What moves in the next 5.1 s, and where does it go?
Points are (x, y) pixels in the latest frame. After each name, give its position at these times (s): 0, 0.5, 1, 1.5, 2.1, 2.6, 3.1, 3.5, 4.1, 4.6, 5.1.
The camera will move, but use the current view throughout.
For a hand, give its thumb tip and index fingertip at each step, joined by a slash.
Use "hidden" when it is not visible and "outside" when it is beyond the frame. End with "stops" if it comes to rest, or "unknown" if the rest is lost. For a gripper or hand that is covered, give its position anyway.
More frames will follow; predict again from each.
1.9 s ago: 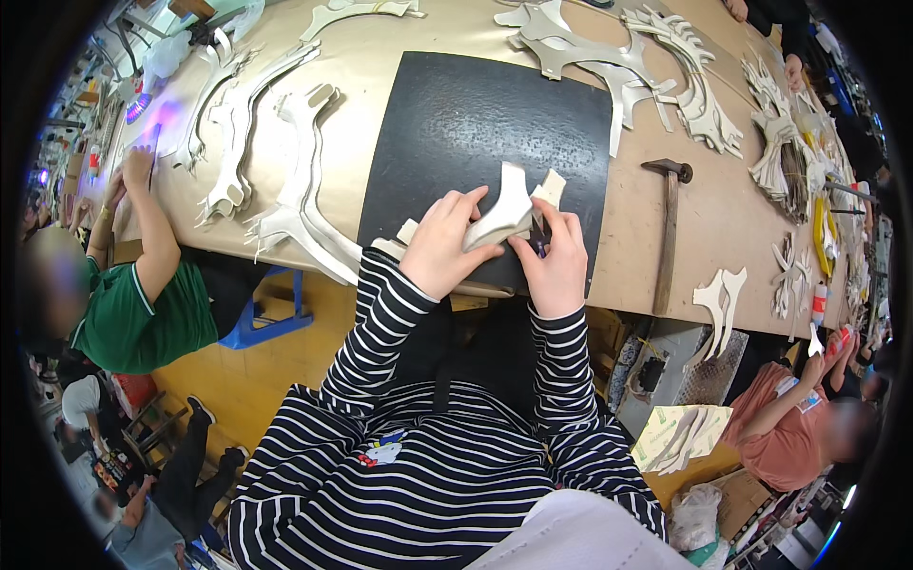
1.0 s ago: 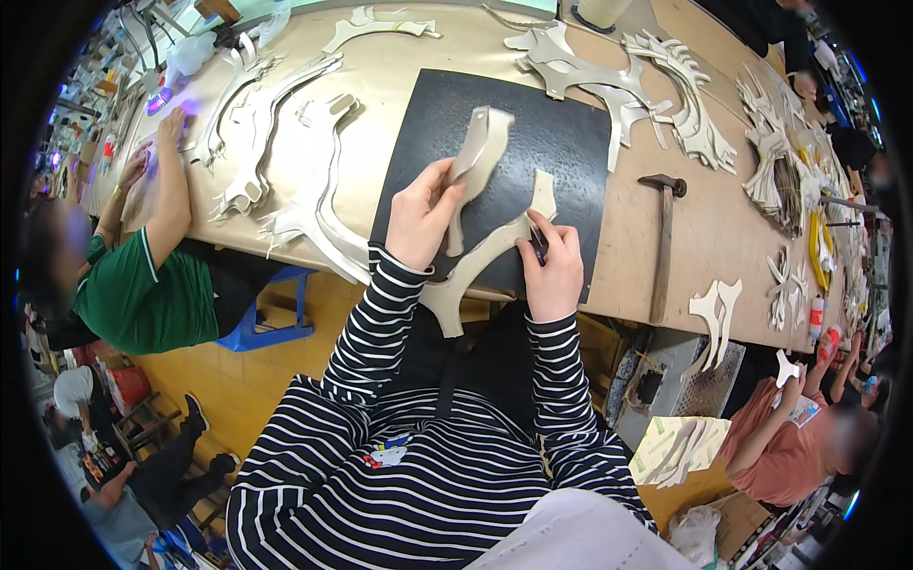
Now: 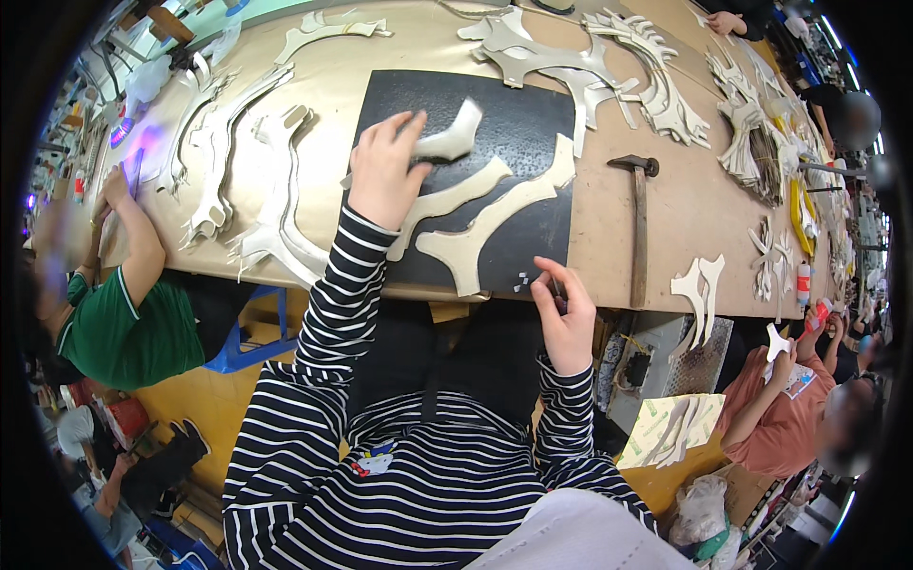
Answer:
cream Y-shaped leather piece: (445, 201) (393, 230) (432, 212) (429, 229) (388, 230) (365, 226) (371, 231) (370, 234) (372, 238) (381, 203) (352, 280)
cream Y-shaped leather piece: (475, 235) (491, 213) (450, 242) (450, 192) (446, 204) (431, 201) (438, 210) (439, 213) (437, 216) (417, 199) (417, 199)
purple thread snips: (558, 296) (581, 182) (618, 195) (538, 272) (535, 318) (518, 314) hidden hidden hidden (527, 304) (519, 342)
left hand: (415, 166)/(422, 115) (486, 230)/(479, 196) (451, 226)/(454, 197) (432, 240)/(449, 207) (489, 274)/(491, 279) (475, 268)/(480, 266) (478, 277)/(481, 278) (481, 279)/(482, 284) (485, 282)/(487, 283) (457, 230)/(459, 254) (476, 276)/(492, 267)
right hand: (535, 284)/(538, 262) (561, 173)/(576, 170) (599, 174)/(611, 168) (489, 264)/(492, 244) (544, 293)/(541, 254) (510, 308)/(496, 296) (503, 311)/(498, 311) (504, 308)/(500, 311) (507, 308)/(504, 307) (527, 294)/(520, 288) (523, 321)/(509, 301)

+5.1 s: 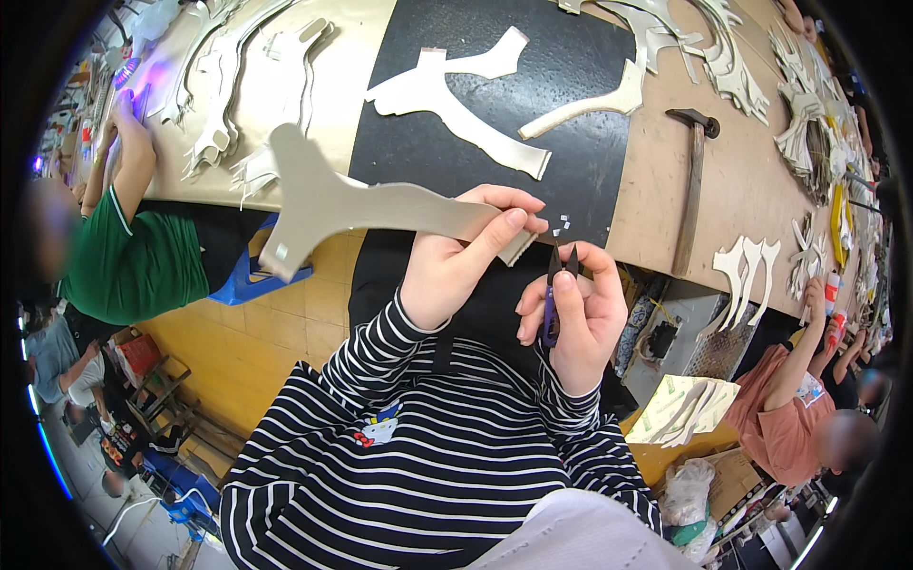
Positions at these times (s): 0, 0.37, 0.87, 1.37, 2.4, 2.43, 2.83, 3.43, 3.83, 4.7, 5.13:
cream Y-shaped leather piece: (364, 207) (374, 236) (371, 251) (368, 247) (383, 222) (384, 225) (382, 232) (393, 208) stops
purple thread snips: (555, 296) (540, 296) (540, 293) (541, 294) (581, 258) (582, 260) (590, 261) (569, 305) hidden hidden hidden
left hand: (514, 212)/(533, 204) (515, 222)/(536, 204) (514, 226)/(537, 212) (509, 224)/(530, 209) (520, 238)/(538, 216) (521, 240)/(538, 218) (513, 222)/(532, 206) (527, 249)/(531, 246) (526, 264)/(525, 259) (521, 268)/(524, 266) (519, 268)/(523, 268)
right hand: (562, 272)/(548, 246) (548, 263)/(525, 264) (552, 259)/(525, 260) (544, 263)/(522, 260) (536, 264)/(560, 226) (538, 263)/(562, 228) (567, 243)/(577, 210) (558, 260)/(545, 240) (546, 274)/(537, 260) stops

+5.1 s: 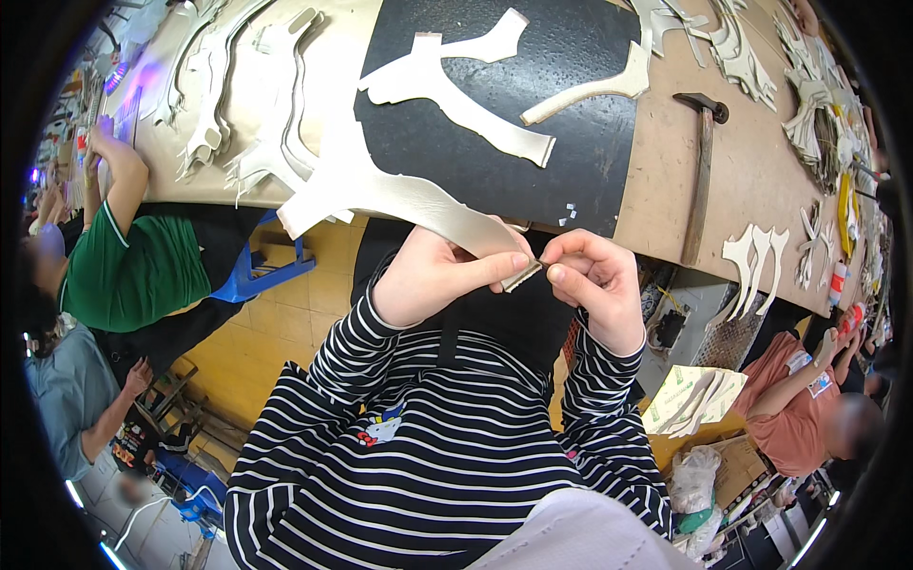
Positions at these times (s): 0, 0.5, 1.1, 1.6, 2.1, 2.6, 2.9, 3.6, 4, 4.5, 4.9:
cream Y-shaped leather piece: (391, 195) (391, 189) (388, 194) (374, 142) (344, 158) (386, 130) (401, 131) (403, 126) (398, 111) (399, 97) (398, 102)
cream Y-shaped leather piece: (448, 97) (448, 97) (448, 97) (448, 97) (430, 83) (652, 89) (641, 94) (606, 112) stops
slim curved cream leather strip: (478, 48) (478, 48) (478, 48) (478, 48) (478, 48) (478, 48) (478, 48) (569, 63) (602, 134) (581, 133) (578, 139)
purple thread snips: hidden hidden hidden (677, 184) (663, 200) stops
left hand: (523, 262)/(528, 261) (525, 250)/(531, 247) (524, 257)/(530, 254) (469, 134)/(483, 131) (441, 147)/(431, 111) (461, 148)/(481, 130) (484, 169)/(500, 147) (496, 160)/(505, 139) (487, 122)/(500, 115) (492, 137)/(499, 117) (495, 138)/(510, 119)
right hand: (551, 269)/(543, 256) (549, 263)/(543, 245) (548, 267)/(543, 253) (664, 168)/(670, 161) (514, 147)/(516, 114) (664, 140)/(664, 134) (607, 80)/(596, 51) (552, 57)/(557, 51) (572, 144)/(575, 124) (543, 148)/(547, 134) (536, 151)/(543, 138)

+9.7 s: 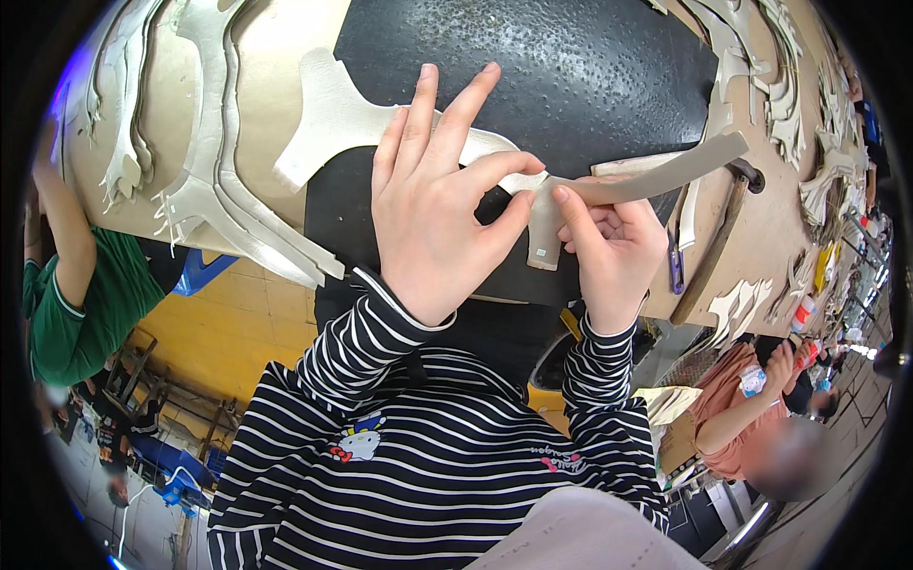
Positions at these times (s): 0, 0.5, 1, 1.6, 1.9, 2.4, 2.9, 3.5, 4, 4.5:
cream Y-shaped leather piece: (374, 124) (373, 124) (372, 124) (374, 113) (389, 104) (380, 106) (360, 104) (385, 100) (285, 80) outside
cream Y-shaped leather piece: (690, 207) (690, 207) (690, 207) (690, 207) (690, 207) (690, 207) (690, 207) (690, 207) (690, 207) (735, 184)
slim curved cream leather strip: (609, 192) (608, 187) (608, 181) (605, 144) (595, 150) (595, 150) (595, 150) (595, 150) (539, 12) outside
slim curved cream leather strip: (642, 164) (642, 164) (642, 164) (642, 164) (642, 164) (642, 164) (642, 164) (642, 164) (642, 164) (691, 165)
wooden-handled hammer: (723, 227) (723, 227) (723, 227) (723, 227) (723, 227) (736, 235) (717, 258) (565, 244) (738, 224) (733, 241)
right hand: (557, 195)/(569, 183) (559, 188)/(573, 179) (558, 186)/(571, 178) (568, 154)/(584, 167) (721, 229)/(734, 224) (709, 294)/(725, 259) (644, 310)/(691, 268) (584, 292)/(603, 253) (714, 231)/(731, 221) (664, 186)/(684, 171)

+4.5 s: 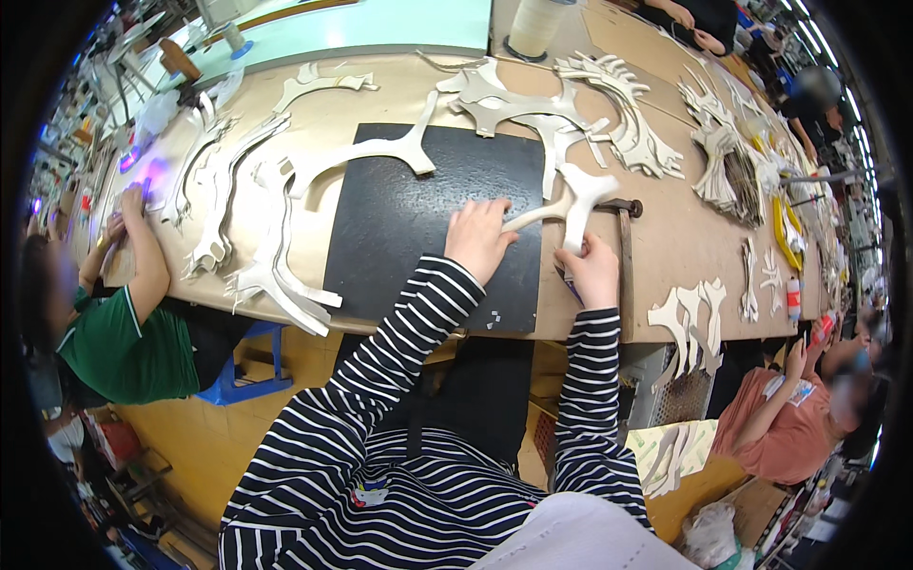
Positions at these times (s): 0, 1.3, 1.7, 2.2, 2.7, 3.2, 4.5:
cream Y-shaped leather piece: (582, 207) (446, 266) (463, 262) (414, 246) (377, 201) (389, 202) (402, 218)
slim curved cream leather strip: (542, 212) (545, 315) (547, 291) (556, 312) (519, 311) (486, 310) (450, 296)
left hand: (512, 233)/(504, 210) (514, 366)/(511, 335) (419, 275)/(393, 249) (373, 241)/(347, 213) (445, 228)/(452, 230) (435, 260)/(439, 245) (438, 272)/(444, 259)
right hand: (563, 249)/(577, 234) (449, 329)/(447, 286) (543, 281)/(529, 260) (534, 300)/(538, 288) (524, 333)/(512, 304) (502, 298)/(525, 267) (470, 287)/(480, 268)

